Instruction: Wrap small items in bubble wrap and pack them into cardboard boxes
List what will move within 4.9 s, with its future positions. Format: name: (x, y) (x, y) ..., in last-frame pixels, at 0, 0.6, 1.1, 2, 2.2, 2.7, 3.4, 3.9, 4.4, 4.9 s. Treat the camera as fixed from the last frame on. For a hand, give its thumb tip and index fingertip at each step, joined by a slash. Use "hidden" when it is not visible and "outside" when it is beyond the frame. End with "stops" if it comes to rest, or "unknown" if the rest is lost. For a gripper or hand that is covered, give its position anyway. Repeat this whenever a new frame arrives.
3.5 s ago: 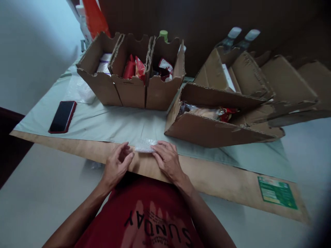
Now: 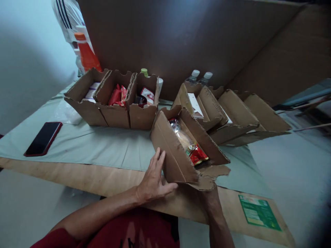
cardboard box with red and yellow snack bag: (185, 149) (172, 114) (173, 110) (170, 100) stops
cardboard box with white and maroon pouches: (143, 102) (143, 102) (143, 102) (143, 102) (143, 117) (170, 161) (181, 136) stops
clear bubble wrap sheet: (69, 113) (69, 113) (69, 113) (69, 113) (69, 113) (69, 113) (69, 113) (69, 113) (59, 131) (121, 181)
left hand: (174, 186)/(164, 152) (156, 140)/(155, 131) (156, 133)/(154, 123) (132, 153)/(136, 150) (118, 155)/(121, 150) (130, 166)/(123, 143) (146, 161)/(143, 141) (69, 121)/(63, 112) (40, 139)/(47, 139) (109, 193)/(108, 195)

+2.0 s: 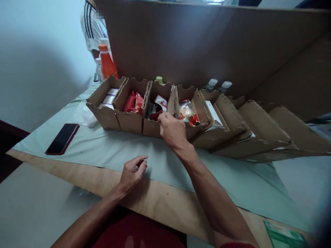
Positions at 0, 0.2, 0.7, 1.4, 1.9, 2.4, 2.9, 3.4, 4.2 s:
cardboard box with white and maroon pouches: (158, 110) (158, 126) (185, 174) (196, 147) stops
clear bubble wrap sheet: (87, 115) (87, 115) (87, 115) (87, 115) (87, 115) (77, 135) (133, 190) (133, 190) (132, 197)
left hand: (145, 161)/(149, 158) (131, 162)/(133, 157) (142, 175)/(136, 150) (157, 171)/(155, 149) (86, 124)/(82, 116) (62, 142)/(67, 142) (122, 202)/(119, 203) (117, 223)/(115, 230) (108, 188)/(112, 173)
right hand: (162, 123)/(158, 121) (166, 145)/(161, 147) (229, 218)/(242, 198) (203, 168)/(204, 163) unknown

